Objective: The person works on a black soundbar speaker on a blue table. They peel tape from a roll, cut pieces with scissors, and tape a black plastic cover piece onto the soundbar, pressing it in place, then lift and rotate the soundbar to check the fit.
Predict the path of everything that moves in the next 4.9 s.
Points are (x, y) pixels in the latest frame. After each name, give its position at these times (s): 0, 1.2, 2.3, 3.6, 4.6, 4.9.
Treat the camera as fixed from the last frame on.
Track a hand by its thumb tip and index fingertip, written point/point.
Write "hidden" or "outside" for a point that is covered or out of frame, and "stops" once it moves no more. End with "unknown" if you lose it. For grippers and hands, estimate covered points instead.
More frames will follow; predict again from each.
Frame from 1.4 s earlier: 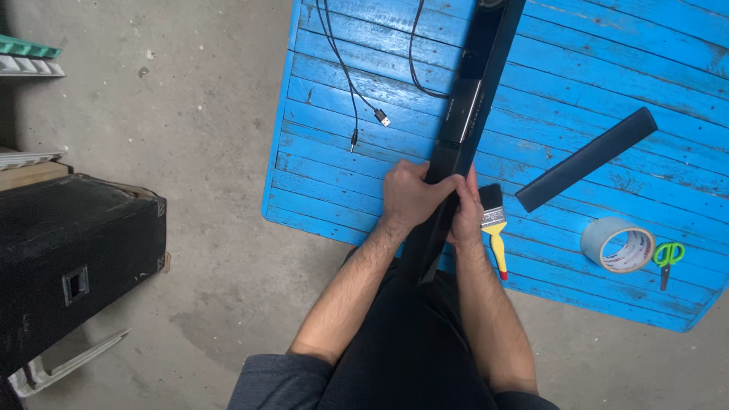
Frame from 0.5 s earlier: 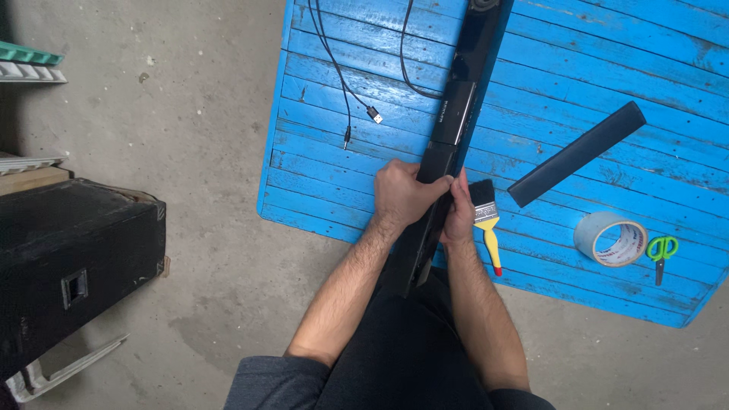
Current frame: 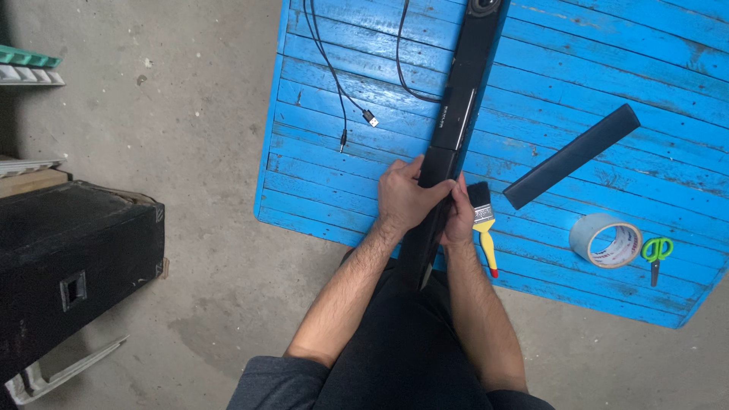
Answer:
black soundbar speaker: (454, 118) (454, 140) (450, 156) (463, 145) (469, 171) (469, 164)
left hand: (451, 184)/(431, 169) (446, 190)/(431, 177) (458, 187)/(429, 171) (430, 299)/(429, 248) (432, 259)/(424, 226) (437, 251)/(439, 235)
right hand: (457, 179)/(450, 154) (458, 184)/(455, 161) (453, 191)/(442, 170) (466, 191)/(433, 186) (469, 211)/(462, 190) (472, 203)/(461, 185)

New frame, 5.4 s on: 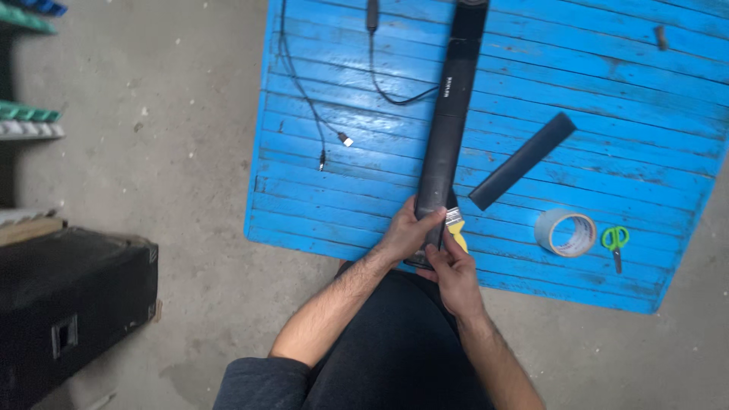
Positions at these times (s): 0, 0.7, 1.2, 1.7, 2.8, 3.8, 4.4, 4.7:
black soundbar speaker: (451, 105) (486, 101) (489, 98) (482, 100) (453, 115) (429, 118) (434, 120) (433, 125)
left hand: (441, 210)/(437, 201) (438, 177)/(485, 182) (466, 200)/(488, 187) (457, 200)/(484, 188) (451, 164)/(413, 146) (412, 153)/(407, 152) (432, 179)/(407, 157) (408, 184)/(401, 169)
right hand: (428, 250)/(439, 225) (485, 249)/(448, 237) (489, 253)/(449, 240) (482, 257)/(446, 242) (462, 263)/(438, 242) (416, 242)/(429, 215) (398, 243)/(408, 224) (405, 239)/(404, 232)

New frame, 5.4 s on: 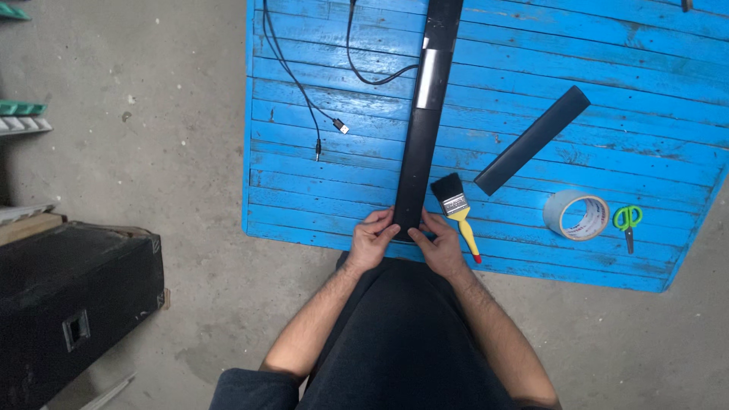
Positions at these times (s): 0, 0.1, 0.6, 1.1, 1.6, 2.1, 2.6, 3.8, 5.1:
black soundbar speaker: (431, 87) (434, 85) (442, 82) (444, 79) (447, 56) stops
roll of clear tape: (576, 215) (576, 215) (576, 215) (576, 215) (597, 212) (515, 250) (486, 222) (480, 237) (473, 220)
left hand: (401, 224)/(400, 210) (402, 224)/(402, 209) (414, 189)/(404, 173) (419, 170)/(411, 163) (402, 198)/(392, 181) (473, 237)/(480, 222) (481, 232)/(484, 214) (471, 255)/(471, 233) (462, 243)/(471, 216)
right hand: (408, 229)/(416, 202) (409, 229)/(418, 201) (422, 195)/(432, 182) (428, 177)/(436, 180) (571, 222)/(584, 210) (549, 205)/(532, 210) (491, 199)/(487, 177) (502, 219)/(506, 196) (489, 204)/(491, 178)

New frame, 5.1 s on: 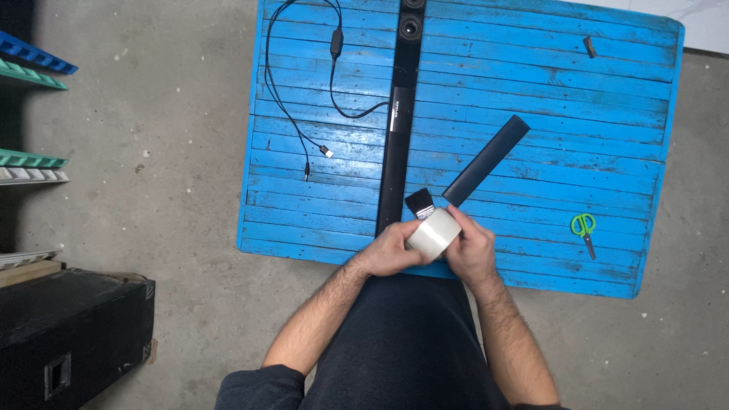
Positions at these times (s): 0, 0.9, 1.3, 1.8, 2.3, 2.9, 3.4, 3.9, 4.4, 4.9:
roll of clear tape: (434, 233) (425, 212) (426, 212) (427, 213) (420, 221) (408, 200) (415, 217) (427, 237) (451, 243) (446, 243)
left hand: (430, 257)/(437, 235) (438, 244)/(433, 223) (435, 241)/(435, 215) (439, 242)/(438, 212) (422, 237)/(413, 201) (406, 216)/(382, 177) (410, 233)/(394, 194) (418, 233)/(418, 208) (453, 255)/(455, 236) (443, 265)/(448, 254)
right hand: (450, 225)/(448, 203) (453, 220)/(458, 221) (450, 231)/(453, 225) (450, 226)/(453, 219) (501, 217)/(494, 214) (491, 222)/(491, 215) (487, 218)/(483, 219) (480, 218)/(479, 214) (475, 240)/(465, 210) (465, 232)/(458, 210)

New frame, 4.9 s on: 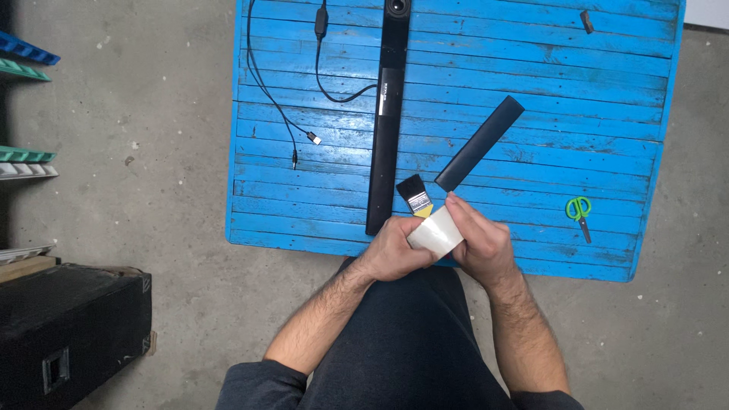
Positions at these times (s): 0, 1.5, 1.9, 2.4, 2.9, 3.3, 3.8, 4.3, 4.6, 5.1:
roll of clear tape: (436, 233) (433, 264) (425, 268) (431, 260) (447, 259) (452, 261) (448, 269) (463, 251) (461, 247) (456, 250)
left hand: (433, 255)/(439, 243) (418, 239)/(445, 193) (416, 224)/(443, 193) (423, 256)/(425, 249) (424, 261)/(440, 248) (444, 250)/(444, 255) (442, 263)/(449, 264) (448, 243)/(453, 244) (467, 243)/(456, 241) (437, 248)/(452, 242)
right hand: (456, 221)/(448, 199) (443, 257)/(434, 259) (456, 266)/(434, 253) (455, 254)/(443, 245) (471, 240)/(453, 241) (479, 243)/(461, 242) (462, 257)/(458, 255) (498, 233)/(482, 236) (492, 232)/(479, 233) (487, 226)/(474, 232)

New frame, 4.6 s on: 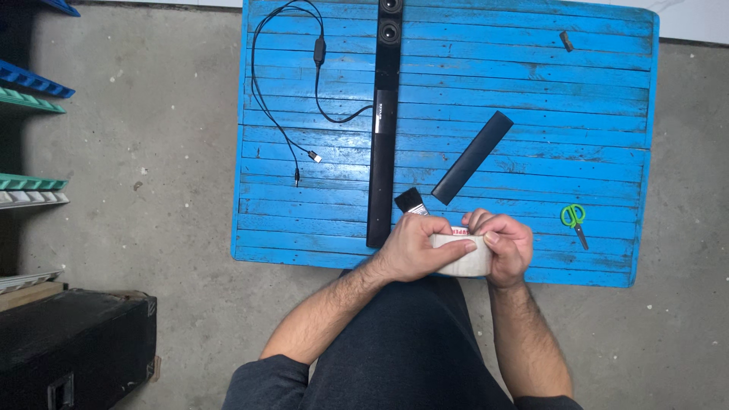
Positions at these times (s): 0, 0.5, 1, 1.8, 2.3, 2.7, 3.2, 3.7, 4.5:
roll of clear tape: (461, 253) (457, 256) (435, 266) (468, 244) (460, 250) (446, 254) (427, 256) (430, 254) (441, 262)
left hand: (467, 248)/(457, 247) (437, 254)/(453, 248) (422, 264)/(443, 251) (463, 248)/(457, 245) (468, 271)/(445, 255) (454, 279)/(441, 251) (401, 265)/(405, 246) (424, 272)/(416, 254) (420, 277)/(432, 259)
right hand: (491, 237)/(479, 239) (486, 232)/(474, 238) (464, 264)/(448, 260) (508, 219)/(494, 235) (498, 237)/(480, 238) (461, 244)/(452, 243) (454, 260)/(440, 245) (438, 257)/(426, 241) (463, 245)/(448, 243)

